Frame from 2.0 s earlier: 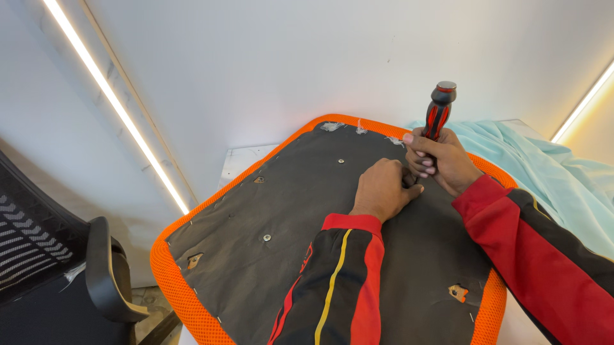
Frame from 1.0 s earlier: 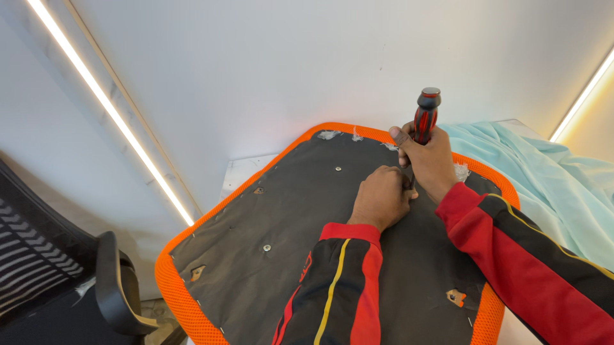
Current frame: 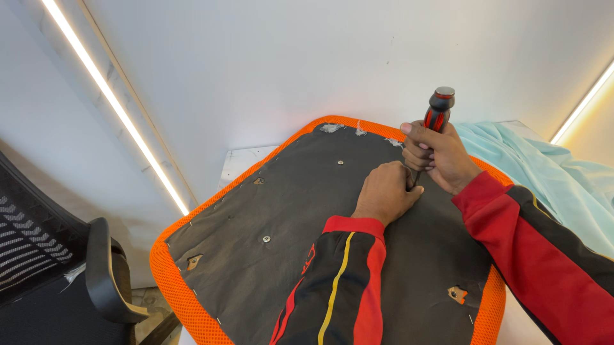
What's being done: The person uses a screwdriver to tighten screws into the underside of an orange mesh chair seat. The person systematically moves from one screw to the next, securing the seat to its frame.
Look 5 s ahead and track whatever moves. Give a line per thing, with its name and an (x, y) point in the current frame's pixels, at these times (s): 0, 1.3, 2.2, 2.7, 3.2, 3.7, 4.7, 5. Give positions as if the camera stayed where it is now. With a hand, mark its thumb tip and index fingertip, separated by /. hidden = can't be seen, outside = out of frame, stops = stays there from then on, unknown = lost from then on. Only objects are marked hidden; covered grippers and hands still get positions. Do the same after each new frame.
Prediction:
right hand: (407, 126)/(430, 142) (423, 173)/(420, 161) (420, 172)/(414, 159) (418, 169)/(416, 157) (417, 171)/(416, 157) (422, 168)/(416, 153) stops

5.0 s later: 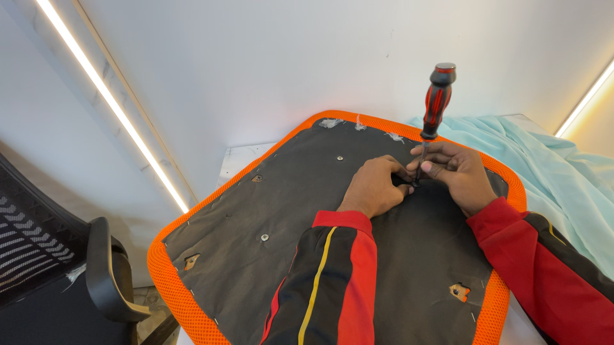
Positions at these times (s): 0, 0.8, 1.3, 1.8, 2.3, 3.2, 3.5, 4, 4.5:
red and black screwdriver: (432, 122) (437, 118) (434, 116) (435, 113) (434, 121) (428, 131) (452, 120) stops
small black screw: (415, 184) (417, 184) (417, 184) (416, 185) (419, 184) (416, 184) (412, 182) (407, 179) (399, 172)
left hand: (411, 191)/(408, 179) (413, 190)/(408, 178) (413, 191)/(411, 181) (413, 192)/(412, 184) (416, 192)/(411, 182) (417, 192)/(409, 182) (417, 192)/(408, 179) (410, 181)/(406, 178) (405, 174)/(404, 175)

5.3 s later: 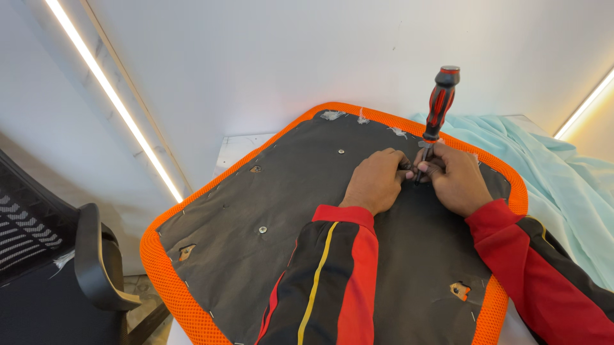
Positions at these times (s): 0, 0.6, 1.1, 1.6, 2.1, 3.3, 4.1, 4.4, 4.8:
red and black screwdriver: (435, 123) (442, 114) (457, 111) (432, 117) (415, 135) (449, 217) (357, 295) (358, 299) (397, 256)
small black screw: (406, 167) (363, 170) (396, 220) (343, 203) hidden (413, 309) outside outside (321, 336)
left hand: (408, 172)/(405, 169) (370, 174)/(365, 174) (403, 230)/(397, 228) (341, 211)/(346, 201) (309, 199)/(308, 192) (419, 319)/(397, 305) outside outside (323, 339)/(315, 334)
right hand: (423, 163)/(421, 165) (435, 158)/(429, 160) (453, 154)/(448, 154) (433, 159)/(427, 161) (416, 176)/(410, 179) (443, 279)/(438, 273) outside outside (370, 313)/(365, 313)

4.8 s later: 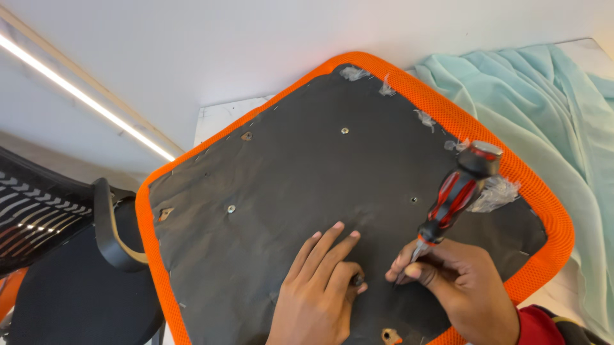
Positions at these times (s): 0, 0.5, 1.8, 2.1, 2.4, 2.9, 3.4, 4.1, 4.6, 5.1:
red and black screwdriver: (442, 216) (420, 161) (461, 185) (458, 195) (454, 199) (444, 193) (467, 175) (367, 173) (313, 145) (304, 141)
orange mesh chair seat with black underside: (324, 217) (324, 217) (324, 217) (324, 217) (324, 217) (324, 217) (349, 196) (324, 179) (312, 162) (316, 160)
small black screw: (357, 280) (373, 230) (418, 266) (416, 266) (415, 262) (416, 259) (415, 255) (347, 233) (304, 220) (308, 217)
left hand: (359, 283)/(352, 277) (375, 240)/(377, 231) (415, 272)/(409, 265) (415, 273)/(406, 263) (428, 289)/(414, 257) (423, 275)/(414, 256) (429, 285)/(413, 254) (329, 297)/(344, 208) (317, 238)/(307, 212) (316, 231)/(298, 222)
right hand: (408, 268)/(403, 268) (408, 218)/(402, 219) (434, 243)/(428, 237) (431, 247)/(427, 241) (430, 248)/(428, 238) (418, 243)/(420, 234) (436, 236)/(433, 226) (352, 228)/(349, 223) (304, 196)/(303, 191) (301, 195)/(304, 189)

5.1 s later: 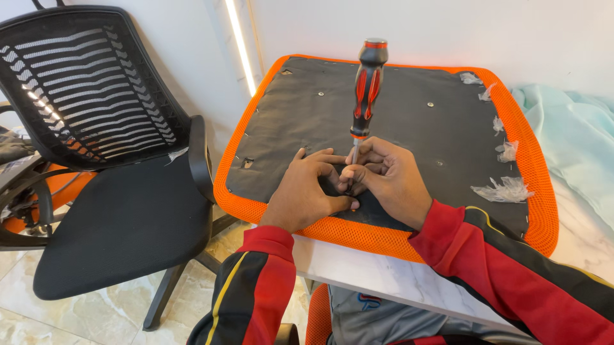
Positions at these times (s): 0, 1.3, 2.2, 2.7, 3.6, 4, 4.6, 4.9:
red and black screwdriver: (363, 114) (382, 120) (384, 125) (373, 128) (362, 125) (360, 127) (346, 127) (356, 121)
right hand: (347, 169)/(351, 163) (362, 175)/(359, 170) (361, 178)/(359, 171) (351, 182)/(353, 167) (351, 180)/(353, 160) (352, 178)/(352, 165) (350, 179)/(342, 159) (355, 178)/(347, 160)

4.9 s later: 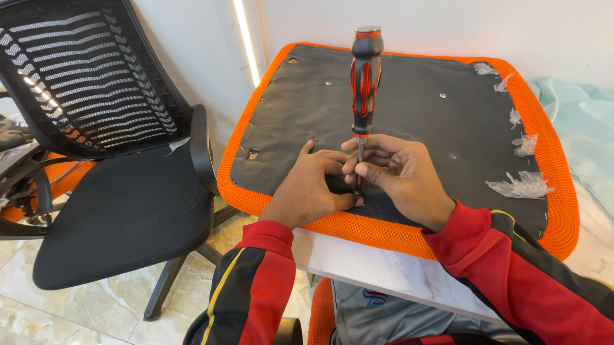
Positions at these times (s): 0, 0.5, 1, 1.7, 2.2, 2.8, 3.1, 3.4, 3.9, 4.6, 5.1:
red and black screwdriver: (363, 112) (375, 114) (357, 113) (368, 126) (374, 113) (371, 116) (368, 116) (351, 125) (363, 123) (359, 121) (373, 117)
left hand: (358, 206)/(352, 189) (360, 206)/(355, 187) (360, 205)/(354, 186) (358, 204)/(352, 185) (359, 205)/(353, 188) (359, 205)/(353, 186) (359, 205)/(353, 187) (359, 206)/(354, 188) (359, 205)/(355, 188) (359, 206)/(354, 186) (344, 189)/(351, 186)
right hand: (361, 171)/(353, 152) (359, 169)/(354, 155) (362, 171)/(356, 151) (357, 173)/(357, 158) (363, 171)/(354, 152) (357, 169)/(357, 155) (359, 169)/(355, 156) (358, 173)/(353, 163) (353, 175)/(355, 165) (359, 172)/(354, 163) (360, 172)/(354, 154)

